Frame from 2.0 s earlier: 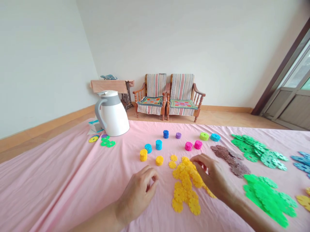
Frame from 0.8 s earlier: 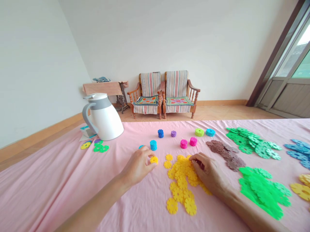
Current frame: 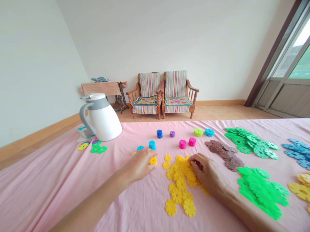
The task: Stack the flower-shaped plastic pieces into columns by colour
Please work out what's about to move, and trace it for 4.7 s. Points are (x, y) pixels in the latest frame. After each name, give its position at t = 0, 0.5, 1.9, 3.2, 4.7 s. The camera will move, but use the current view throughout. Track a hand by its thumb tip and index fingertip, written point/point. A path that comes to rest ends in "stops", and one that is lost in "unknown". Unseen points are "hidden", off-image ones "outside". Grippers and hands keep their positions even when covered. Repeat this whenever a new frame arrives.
yellow flower-shaped plastic piece: (166, 166) (166, 166) hidden (165, 168) (153, 159)
left hand: (154, 165)/(159, 158) (160, 162)/(163, 154) (168, 161)/(169, 158) (159, 168)/(165, 169) (151, 162)/(155, 160)

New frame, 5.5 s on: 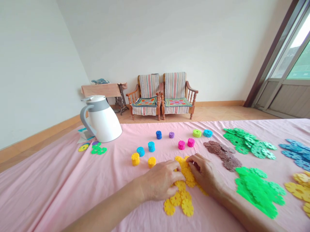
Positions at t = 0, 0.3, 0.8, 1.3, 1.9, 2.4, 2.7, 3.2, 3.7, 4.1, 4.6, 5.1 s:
yellow flower-shaped plastic piece: hidden (171, 168) (152, 159) stops
left hand: (177, 189)/(188, 185) (167, 172)/(174, 166) (150, 163)/(153, 159) (149, 163)/(153, 157) (152, 164)/(158, 159) (151, 164)/(157, 161) (152, 165)/(155, 162) (151, 165)/(159, 158) (153, 164)/(156, 166) (154, 164)/(155, 168) (155, 166)/(159, 160) (177, 188)/(185, 185)

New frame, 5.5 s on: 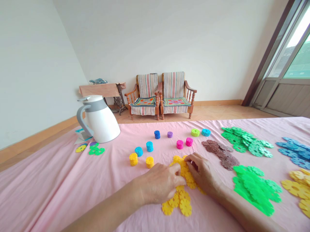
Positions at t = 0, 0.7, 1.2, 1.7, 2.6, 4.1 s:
left hand: (175, 188)/(181, 189) (146, 161)/(152, 157) (148, 163)/(153, 159) (171, 188)/(183, 183) (173, 194)/(181, 185) (174, 198)/(181, 186)

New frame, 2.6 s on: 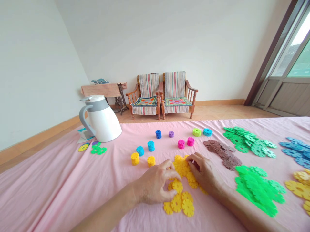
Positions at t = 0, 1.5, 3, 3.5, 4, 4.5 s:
yellow flower-shaped plastic piece: (177, 186) (176, 187) (151, 158) stops
left hand: (174, 194)/(182, 184) (175, 198)/(182, 185) (144, 151)/(145, 149) (133, 162)/(135, 154) (137, 164)/(137, 158) (136, 164)/(138, 158)

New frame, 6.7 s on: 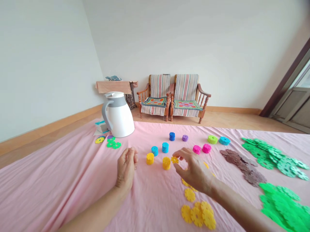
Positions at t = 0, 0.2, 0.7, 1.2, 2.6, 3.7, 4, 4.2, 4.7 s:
yellow flower-shaped plastic piece: (175, 160) (167, 160) stops
yellow flower-shaped plastic piece: hidden hidden hidden (204, 167) (206, 169) (157, 159) (151, 153) stops
left hand: (135, 148)/(137, 155) (136, 148)/(138, 155) (138, 148)/(139, 156) (139, 149)/(140, 155) (138, 149)/(140, 155) (160, 165)/(162, 157) (153, 157)/(152, 151) stops
right hand: (178, 163)/(174, 160) (172, 162)/(167, 155) (172, 160)/(169, 152) (209, 170)/(203, 167) (212, 173)/(205, 169) (212, 175)/(210, 174) (218, 172)/(216, 170) (216, 174)/(214, 172) (217, 174)/(214, 173)

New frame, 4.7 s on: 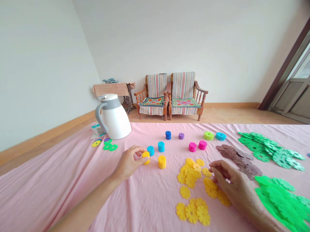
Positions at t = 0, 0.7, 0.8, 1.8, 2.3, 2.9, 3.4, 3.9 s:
yellow flower-shaped plastic piece: (185, 192) (185, 192) (185, 192) (180, 181) (162, 158) stops
yellow flower-shaped plastic piece: (182, 211) (182, 211) (182, 211) (182, 211) (182, 211) (182, 211) (177, 198) (146, 153)
left hand: (148, 158)/(148, 153) (145, 157)/(149, 148) (148, 158)/(151, 151) (177, 188)/(181, 181) (160, 160)/(165, 157) (183, 226)/(189, 209) (171, 204)/(179, 201) (145, 156)/(148, 152)

